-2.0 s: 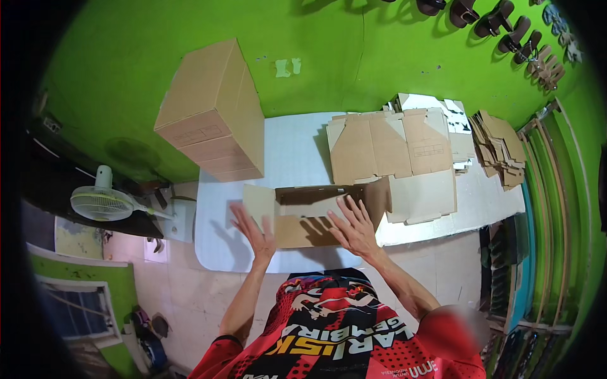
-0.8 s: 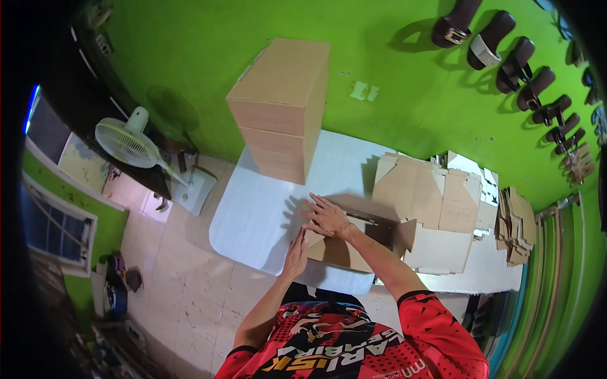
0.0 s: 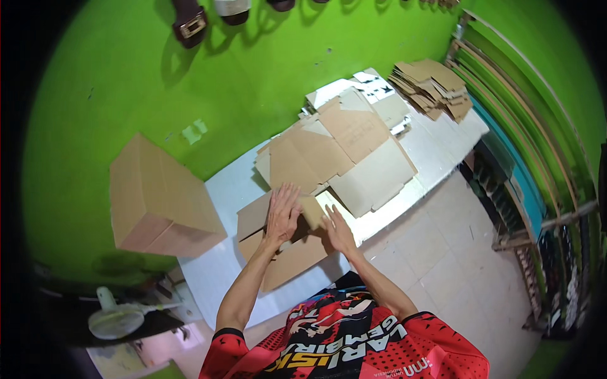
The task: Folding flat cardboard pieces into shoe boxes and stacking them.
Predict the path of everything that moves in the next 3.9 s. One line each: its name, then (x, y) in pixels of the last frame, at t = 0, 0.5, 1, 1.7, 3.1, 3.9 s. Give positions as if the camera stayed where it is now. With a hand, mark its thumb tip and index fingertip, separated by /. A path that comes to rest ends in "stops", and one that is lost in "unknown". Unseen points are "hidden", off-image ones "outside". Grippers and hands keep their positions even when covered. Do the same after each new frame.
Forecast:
left hand: (301, 205)/(298, 188) (306, 219)/(308, 201) (306, 224)/(306, 206) (258, 238)/(255, 231) (310, 270)/(305, 262) (325, 264)/(302, 238)
right hand: (324, 217)/(328, 206) (315, 211)/(319, 199) (313, 209)/(319, 195) (302, 202)/(305, 200) (292, 237)/(282, 214) (291, 234)/(283, 213)

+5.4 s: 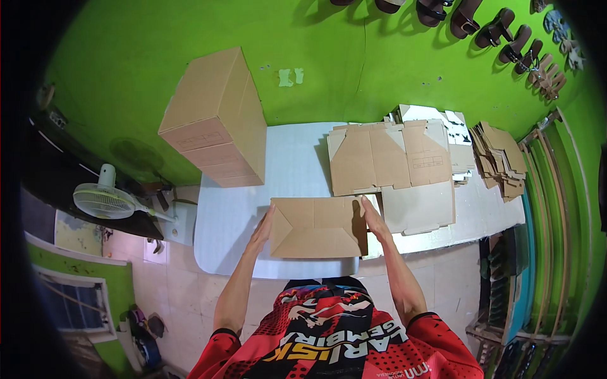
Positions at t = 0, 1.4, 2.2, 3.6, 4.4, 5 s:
brown cardboard shoe box: (318, 227) (305, 212) (302, 221) (302, 221) (301, 225) (300, 213)
left hand: (274, 206)/(273, 211) (259, 246)/(255, 235) (256, 221)/(250, 209) (255, 223)/(255, 216) (290, 266)/(283, 232) (275, 232)/(256, 209)
right hand: (363, 197)/(365, 197) (367, 233)/(368, 229) (361, 229)/(368, 212) (370, 210)/(365, 205) (327, 260)/(325, 235) (340, 240)/(347, 217)

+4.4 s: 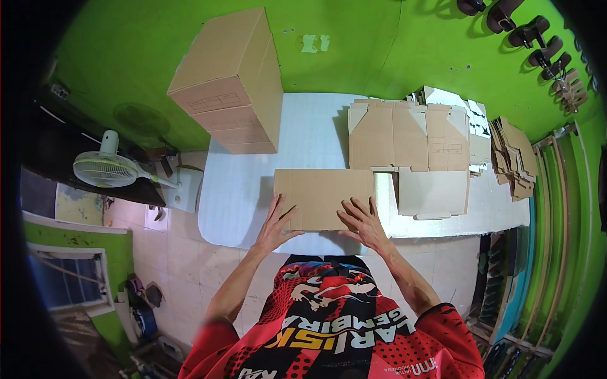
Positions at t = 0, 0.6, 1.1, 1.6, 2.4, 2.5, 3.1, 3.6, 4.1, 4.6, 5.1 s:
brown cardboard shoe box: (322, 200) (323, 187) (329, 189) (325, 192) (328, 190) (326, 192) (333, 190) (333, 194) (324, 211) (322, 200) (268, 77)
left hand: (300, 240)/(297, 204) (288, 203)/(270, 178) (312, 205)/(298, 191) (304, 159)/(287, 154) (312, 228)/(289, 219) (315, 227)/(298, 216) (316, 219)/(296, 202) (328, 245)/(311, 219) (311, 228)/(297, 203) (297, 229)/(288, 180) (239, 161)/(206, 123)
right hand: (339, 237)/(340, 211) (355, 218)/(363, 195) (352, 214)/(360, 199) (355, 150)/(358, 142) (328, 155)/(336, 136) (325, 160)/(331, 139) (349, 188)/(359, 173) (338, 248)/(346, 220) (341, 235)/(350, 206) (343, 223)/(338, 189) (315, 159)/(283, 136)

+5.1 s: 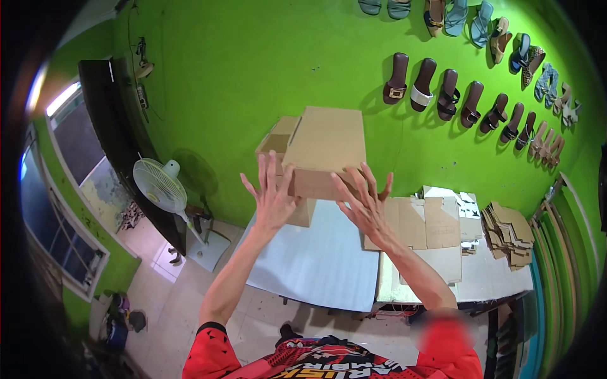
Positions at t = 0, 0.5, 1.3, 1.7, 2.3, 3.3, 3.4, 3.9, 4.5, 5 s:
brown cardboard shoe box: (325, 154) (289, 127) (289, 131) (290, 131) (285, 130) stops
brown cardboard shoe box blank: (421, 232) (421, 232) (421, 232) (421, 232) (421, 232) (419, 235) (417, 235) (412, 239) (382, 220) (348, 274)
left hand: (297, 199)/(292, 165) (265, 157)/(258, 124) (272, 156)/(269, 129) (268, 156)/(254, 126) (270, 165)/(251, 139) (360, 267)/(365, 244) (359, 266)/(363, 243) (353, 259)/(351, 238) (327, 214)/(310, 216) (312, 245)/(308, 250)
right hand: (342, 204)/(332, 176) (300, 159)/(285, 130) (292, 155)/(283, 132) (293, 152)/(286, 130) (289, 164)/(286, 139) (403, 242)/(410, 223) (403, 237)/(409, 218) (406, 228)/(408, 213) (395, 220)/(394, 211) (387, 247)/(379, 252)

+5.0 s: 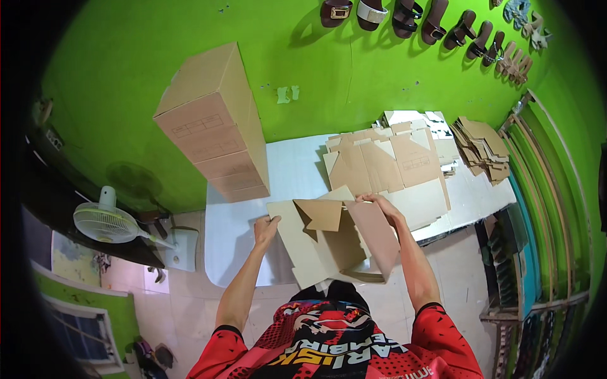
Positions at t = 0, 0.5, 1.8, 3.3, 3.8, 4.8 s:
brown cardboard shoe box blank: (334, 239) (320, 244) (311, 236) (318, 232) (312, 233) (317, 228)
left hand: (282, 217)/(280, 223) (274, 224)/(269, 228) (279, 259)/(260, 253) (243, 231)/(229, 230) (254, 236)/(239, 231) (306, 264)/(307, 249)
right hand: (367, 198)/(360, 205) (348, 284)/(352, 274) (305, 216)/(308, 185) (331, 244)/(326, 228) (309, 215)/(308, 200) (330, 279)/(330, 261)

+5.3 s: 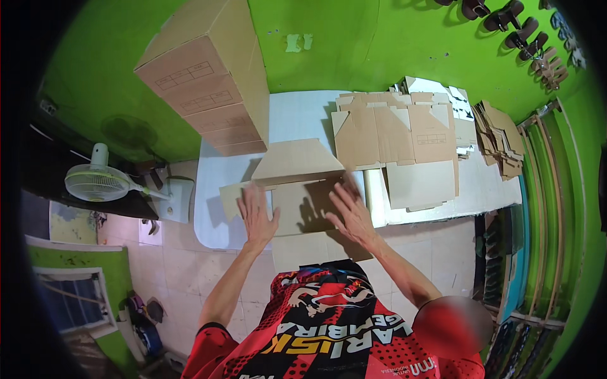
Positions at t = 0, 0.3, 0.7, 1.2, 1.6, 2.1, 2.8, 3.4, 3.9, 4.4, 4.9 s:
brown cardboard shoe box blank: (305, 201) (309, 203) (317, 202) (314, 207) (316, 210) (313, 210) (313, 208) (312, 200) (318, 209) stops
left hand: (279, 212)/(264, 189) (264, 206)/(242, 187) (270, 201)/(262, 183) (279, 181)/(278, 167) (297, 179)/(296, 172) (290, 181)/(287, 168) (268, 219)/(258, 213) (278, 240)/(278, 237) (336, 195)/(352, 188) (345, 184)/(355, 187) (334, 180)/(338, 160)
right hand: (332, 216)/(336, 194) (351, 192)/(360, 176) (363, 190)/(364, 188) (342, 177)/(337, 161) (314, 178)/(309, 166) (344, 178)/(343, 169) (268, 186)/(263, 183) (336, 237)/(338, 233) (360, 199)/(366, 196) (358, 207)/(361, 213) (378, 224)/(365, 231)

